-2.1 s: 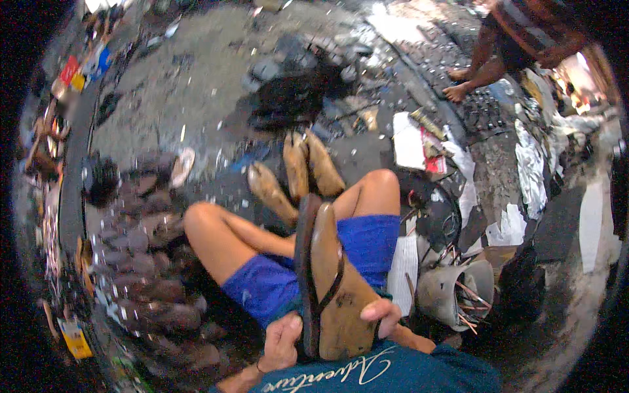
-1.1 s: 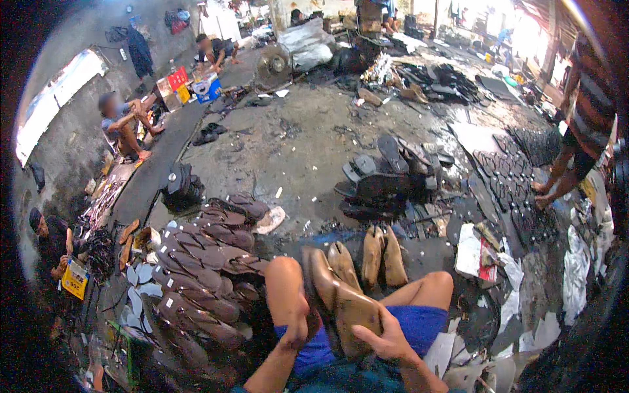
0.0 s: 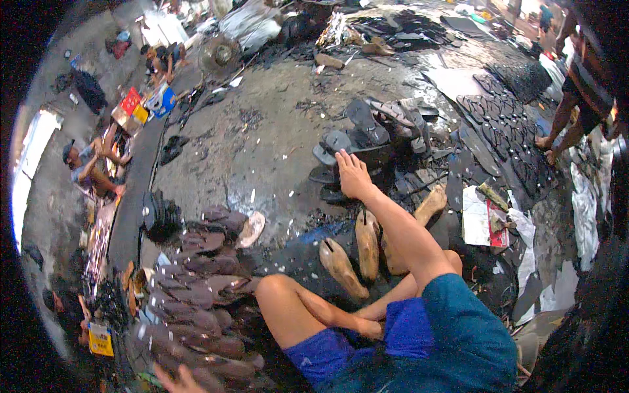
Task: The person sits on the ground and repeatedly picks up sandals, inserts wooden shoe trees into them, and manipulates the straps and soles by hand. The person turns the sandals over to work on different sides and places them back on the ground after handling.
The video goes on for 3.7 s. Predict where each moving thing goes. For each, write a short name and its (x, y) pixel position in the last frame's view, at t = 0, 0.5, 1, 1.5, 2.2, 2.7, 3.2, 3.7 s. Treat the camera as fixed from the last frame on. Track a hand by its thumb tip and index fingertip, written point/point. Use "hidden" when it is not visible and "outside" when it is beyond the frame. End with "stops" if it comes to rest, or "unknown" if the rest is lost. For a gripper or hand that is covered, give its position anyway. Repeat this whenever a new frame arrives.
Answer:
brown flip-flop sandal: (179, 359) (192, 376) stops
brown flip-flop sandal: (368, 157) (337, 210) outside outside (327, 345) (310, 317) (312, 334) (303, 322)
wooden shoe last: (341, 267) (341, 267) (341, 267) (341, 267) (338, 273) (353, 367) (324, 337) (317, 321)
left hand: (182, 366)/(155, 361) (295, 321)/(270, 299) outside/(355, 389) outside (334, 357)/(338, 330) (301, 323)/(323, 312) (295, 332)/(317, 315) (312, 322)/(315, 303)
right hand: (345, 180)/(338, 153) (351, 217)/(364, 208) outside/(365, 391) outside (348, 282)/(355, 268) (383, 386)/(388, 355) (339, 363)/(348, 336) (344, 370)/(348, 325)

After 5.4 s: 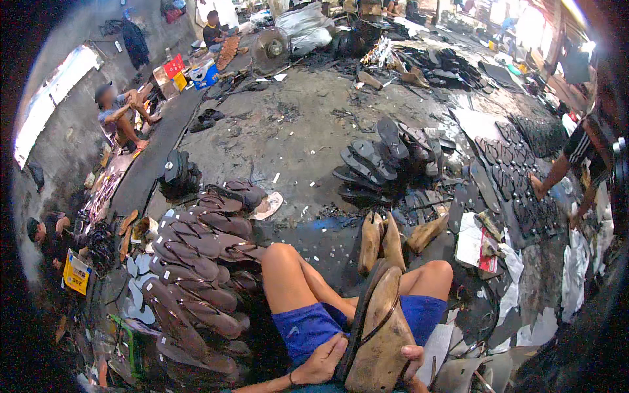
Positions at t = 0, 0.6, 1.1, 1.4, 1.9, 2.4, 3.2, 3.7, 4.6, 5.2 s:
brown flip-flop sandal: (360, 319) (294, 292) (291, 292) (289, 268) (321, 285) (173, 303) (179, 312) stops
brown flip-flop sandal: (374, 159) (374, 159) (374, 159) (374, 159) (374, 159) (374, 159) (334, 340) (341, 359) (324, 313) (311, 298)
wooden shoe last: (383, 334) (335, 316) (323, 300) (324, 283) (347, 235) (347, 235) (347, 235) (347, 235) (352, 248) (337, 316)
left hand: (345, 343)/(348, 342) (305, 332)/(311, 316) (288, 326)/(296, 306) (277, 249)/(282, 238) (302, 263)/(332, 256) (158, 309)/(137, 304) (332, 333)/(331, 309) (330, 368)/(340, 354) (326, 319)/(333, 306) (297, 295)/(321, 291)
right hand: (399, 352)/(375, 324) (357, 365)/(346, 303) (324, 326)/(347, 289) (338, 298)/(344, 283) (341, 248)/(338, 234) (391, 183)/(392, 173) (365, 337)/(362, 306) (364, 372)/(348, 346) (359, 256)/(364, 241) (349, 352)/(363, 323)

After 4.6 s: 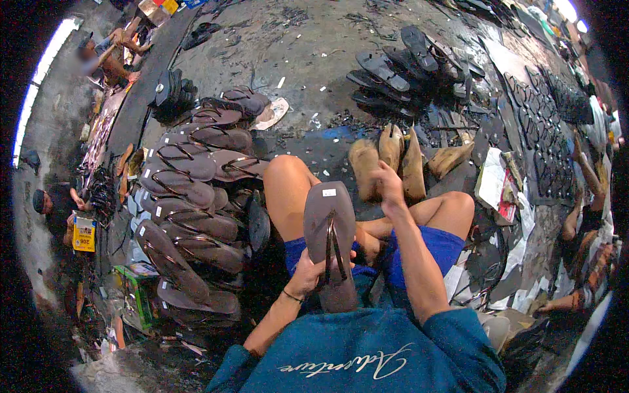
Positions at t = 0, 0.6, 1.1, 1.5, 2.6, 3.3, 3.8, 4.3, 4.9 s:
brown flip-flop sandal: (331, 244) (318, 225) (312, 224) (332, 193) (364, 243) (357, 227) (393, 275) (386, 267) (369, 225)
wooden shoe last: (365, 168) (348, 258) (329, 229) (347, 200) (329, 279) (379, 237) (413, 297) (406, 294) (389, 248)
left hand: (335, 257)/(343, 240) (302, 225)/(329, 220) (297, 225)/(320, 212) (352, 229)/(336, 192) (325, 346)/(350, 251) (381, 298)/(345, 221) (377, 292)/(367, 300) (347, 310)/(354, 316) (342, 278)/(339, 246)
right hand: (374, 178)/(380, 161) (360, 302)/(378, 266) (333, 266)/(356, 233) (348, 260)/(377, 218) (357, 309)/(342, 317) (384, 311)/(370, 243) (447, 306)/(415, 269) (445, 319)/(408, 277) (349, 280)/(370, 233)

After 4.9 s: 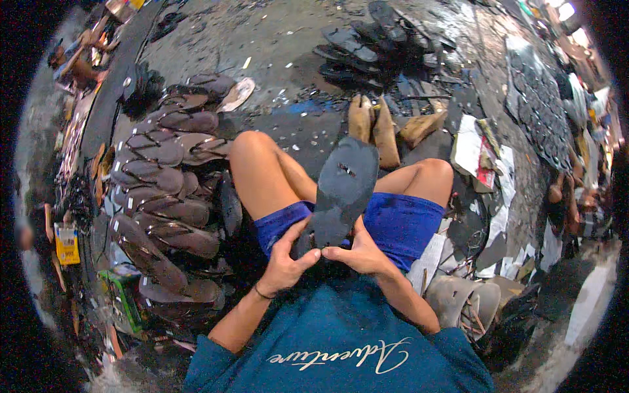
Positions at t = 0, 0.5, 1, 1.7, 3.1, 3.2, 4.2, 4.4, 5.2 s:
brown flip-flop sandal: (341, 195) (325, 195) (232, 143) (151, 222) (153, 256) stops
brown flip-flop sandal: (344, 59) (344, 59) (344, 59) (343, 70) (339, 274) (339, 274) (332, 278) (334, 278) (293, 220)
wooden shoe last: (365, 218) (351, 189) (333, 188) (330, 151) (330, 151) (330, 151) (330, 151) (330, 151) (330, 134)
left hand: (319, 252)/(312, 218) (309, 248)/(303, 219) (209, 124)/(241, 117) (157, 242)/(128, 231) (327, 284)/(331, 257) (327, 296)/(333, 270) (323, 310)/(332, 295) (323, 312)/(333, 296) (289, 228)/(279, 208)
right hand: (326, 253)/(344, 204) (324, 248)/(348, 199) (343, 196)/(349, 166) (332, 94)/(338, 83) (355, 284)/(358, 255) (358, 297)/(353, 266) (352, 316)/(336, 288) (355, 318)/(339, 290) (315, 166)/(326, 136)

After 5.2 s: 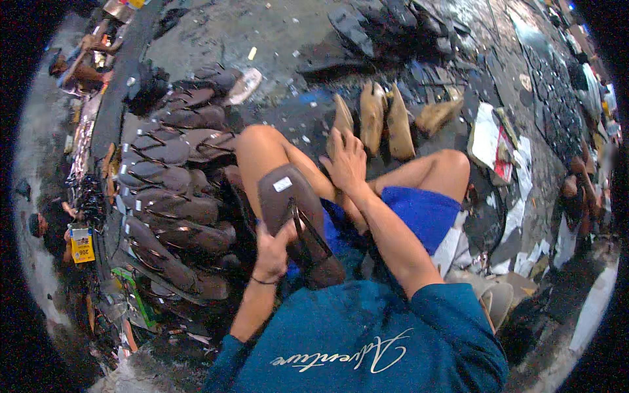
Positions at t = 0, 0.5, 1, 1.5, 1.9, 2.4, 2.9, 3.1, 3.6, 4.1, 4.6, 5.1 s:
brown flip-flop sandal: (299, 224) (300, 213) (300, 189) (302, 194) (289, 191) (301, 162) (325, 204) (312, 212) (325, 210) (295, 173) (383, 245) (360, 238)
wooden shoe last: (341, 126) (339, 140) stops
wooden shoe last: (399, 125) (395, 116) (412, 133) (332, 227) (308, 198) (313, 166) (303, 218) (290, 232) (300, 243) (320, 191) (403, 274) (388, 260)
left hand: (298, 227)/(287, 206) (300, 219)/(312, 198) (293, 182)/(303, 169) (280, 206)/(313, 191) (275, 198)/(300, 182) (316, 181)/(314, 160) (302, 220)/(312, 197) (301, 225)/(306, 195) (303, 228)/(298, 175) (373, 272)/(296, 176) (365, 267)/(359, 273) (336, 285)/(348, 285)
right hand: (326, 159)/(336, 128) (374, 135)/(385, 118) (434, 148)/(405, 140) (338, 266)/(358, 224) (314, 233)/(332, 201) (320, 233)/(350, 177) (339, 235)/(327, 222) (337, 255)/(321, 261) (331, 264)/(326, 261) (336, 296)/(348, 220) (440, 280)/(399, 240) (414, 292)/(380, 262)

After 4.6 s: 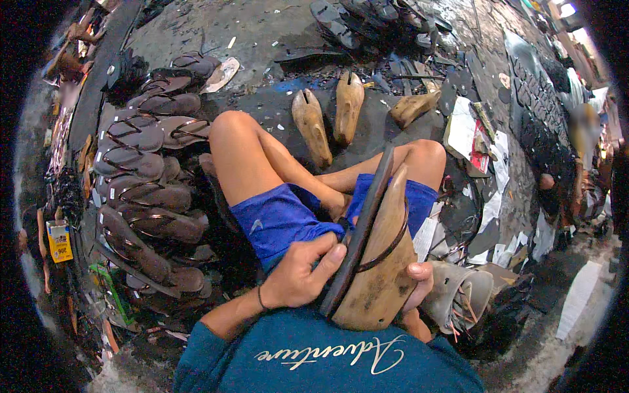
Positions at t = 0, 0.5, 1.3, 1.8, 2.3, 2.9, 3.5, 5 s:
brown flip-flop sandal: (359, 231) (335, 224) (298, 184) (272, 127) (282, 157) (131, 248) stops
brown flip-flop sandal: (310, 56) (310, 56) (310, 56) (310, 56) (310, 56) (279, 65) (291, 180) (337, 273)
wooden shoe last: (381, 260) (364, 246) (322, 200) (364, 173) (372, 120) stops
left hand: (342, 250)/(335, 257) (312, 272)/(325, 272) (291, 242)/(283, 200) (233, 102)/(277, 92) (285, 178)/(256, 142) (217, 149)/(187, 135) (266, 166)/(294, 162) (326, 294)/(334, 271)
right hand: (420, 264)/(376, 224) (394, 277)/(357, 247) (314, 233)/(333, 186) (372, 178)/(373, 165) (295, 124)/(287, 100) (301, 91)/(306, 78) (309, 178)/(313, 164) (356, 295)/(353, 278)

